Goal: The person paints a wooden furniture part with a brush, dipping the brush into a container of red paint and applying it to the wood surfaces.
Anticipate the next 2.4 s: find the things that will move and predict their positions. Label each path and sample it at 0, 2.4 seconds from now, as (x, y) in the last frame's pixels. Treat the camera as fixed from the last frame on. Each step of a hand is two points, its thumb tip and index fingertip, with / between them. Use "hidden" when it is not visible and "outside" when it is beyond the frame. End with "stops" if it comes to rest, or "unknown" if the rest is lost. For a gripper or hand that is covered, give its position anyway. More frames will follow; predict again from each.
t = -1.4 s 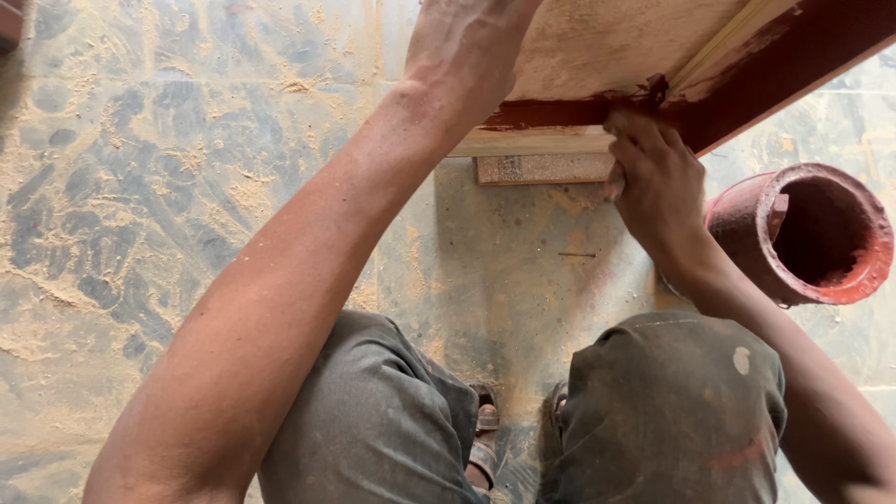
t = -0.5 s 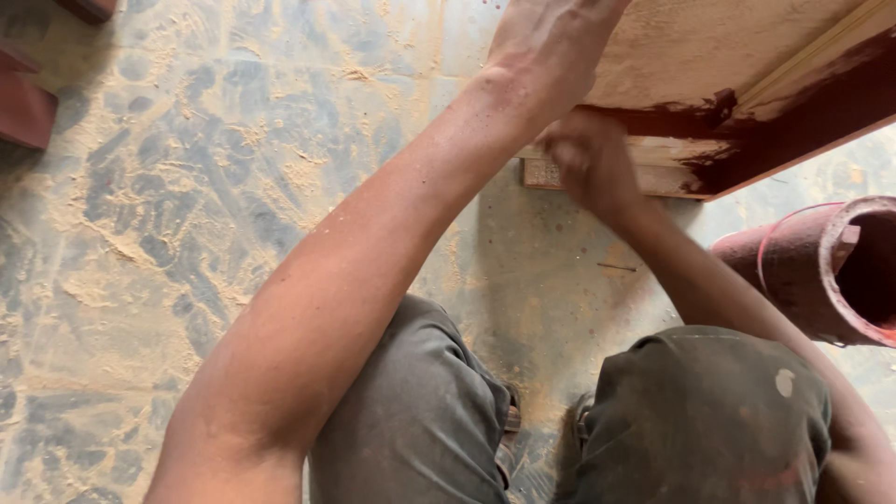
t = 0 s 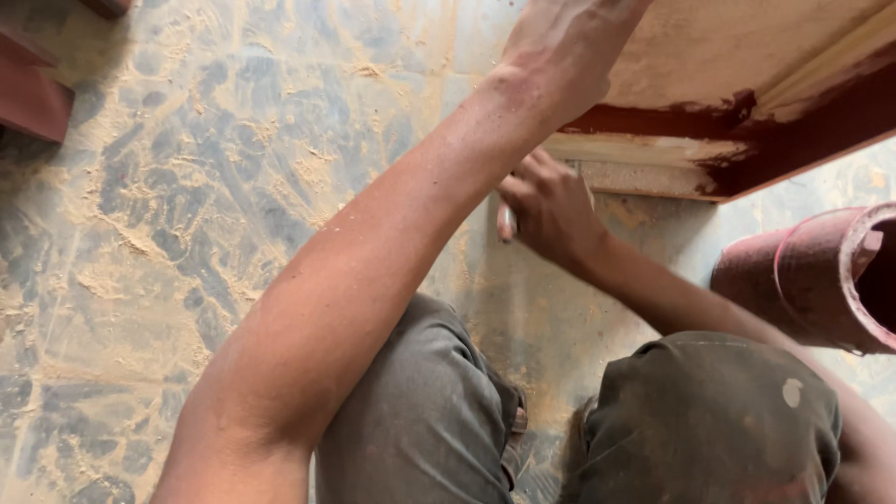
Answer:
wooden-handled paintbrush: (507, 207) outside
right hand: (505, 207)/(509, 188) outside

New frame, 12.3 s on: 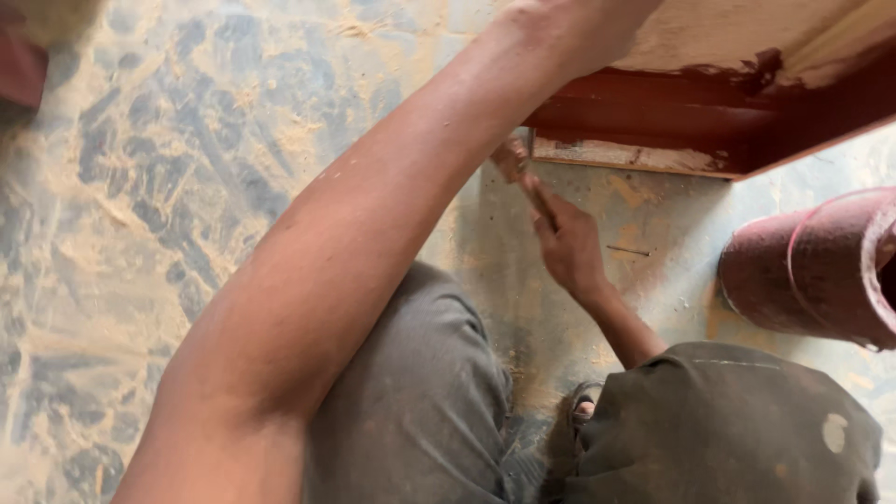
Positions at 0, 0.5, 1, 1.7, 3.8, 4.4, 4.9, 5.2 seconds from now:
wooden-handled paintbrush: (525, 179) (494, 165) (511, 174) (709, 235) outside outside (844, 167) outside
right hand: (542, 210)/(545, 178) (500, 208)/(507, 167) (515, 206)/(516, 182) (706, 326)/(703, 312) outside outside outside/(877, 157) outside

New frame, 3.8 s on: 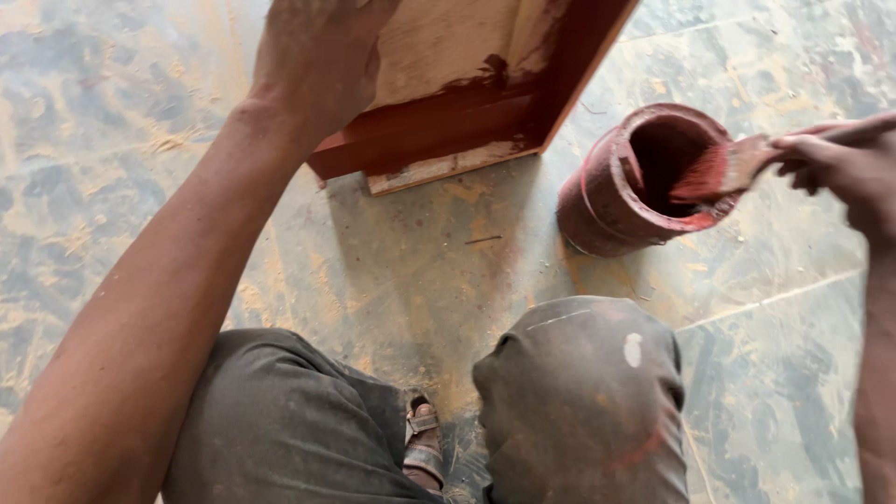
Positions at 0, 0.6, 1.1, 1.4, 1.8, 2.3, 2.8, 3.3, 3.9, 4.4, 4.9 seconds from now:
wooden-handled paintbrush: (777, 150) (691, 50) (579, 113) (629, 9) (569, 133) (572, 113) outside (617, 52) (656, 7) (703, 177) (798, 185)
right hand: (780, 143)/(776, 154) (745, 62)/(717, 48) (614, 95)/(597, 99) (650, 9)/(617, 19) (580, 131)/(565, 123) (591, 140)/(575, 126) outside (657, 9)/(621, 9) (691, 15)/(659, 1) (705, 169)/(699, 175) (821, 176)/(804, 184)

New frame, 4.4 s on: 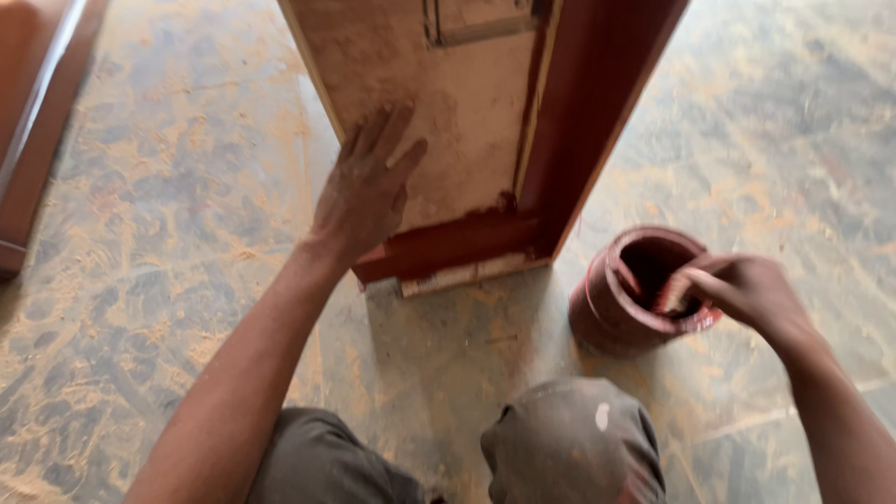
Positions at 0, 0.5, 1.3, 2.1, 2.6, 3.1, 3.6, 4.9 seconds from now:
wooden-handled paintbrush: (689, 280) (778, 286) (549, 12) outside outside (493, 99) (537, 69) (790, 287)
left hand: (397, 183)/(422, 144) (383, 166)/(400, 133) (392, 173)/(409, 122) (406, 173)/(431, 125) (407, 170)/(436, 126) (403, 169)/(434, 122) (404, 174)/(432, 124) (425, 182)/(459, 144)
right hand: (688, 273)/(686, 278) (794, 277)/(784, 284) (531, 49)/(531, 27) outside outside (475, 125)/(497, 108) (520, 105)/(517, 76) (802, 282)/(792, 281)

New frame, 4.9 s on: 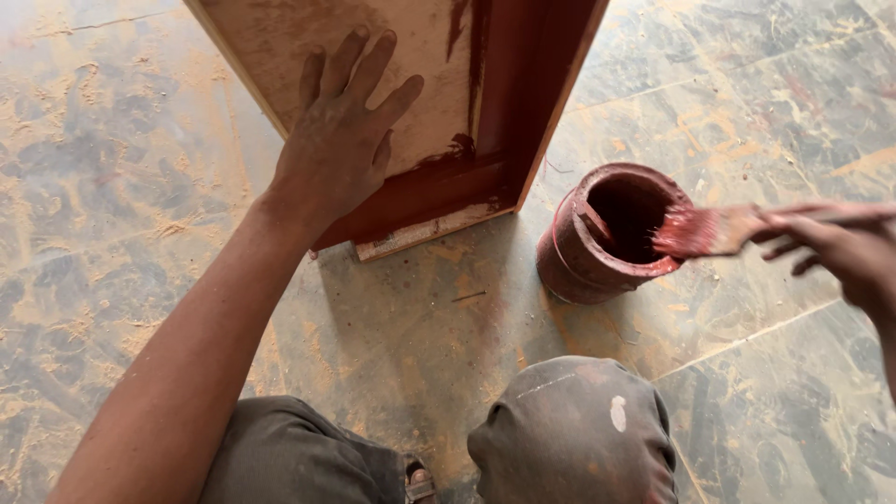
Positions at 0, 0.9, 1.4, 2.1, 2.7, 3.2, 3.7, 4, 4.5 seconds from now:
wooden-handled paintbrush: (763, 224) (486, 93) (510, 103) (477, 187) (561, 41) (492, 137) (501, 202) (460, 185) (474, 207)
left hand: (382, 131)/(420, 82) (337, 117)/(362, 51) (326, 113)/(352, 57) (335, 109)/(345, 47) (335, 116)/(351, 50) (323, 110)/(350, 53) (333, 109)/(343, 53) (330, 111)/(348, 49) unknown
right hand: (776, 219)/(765, 218) (477, 144)/(476, 135) (497, 151)/(486, 137) (480, 228)/(478, 219) (547, 92)/(531, 80) (497, 137)/(480, 145) (501, 207)/(493, 200) (462, 193)/(453, 188) (456, 216)/(448, 209)

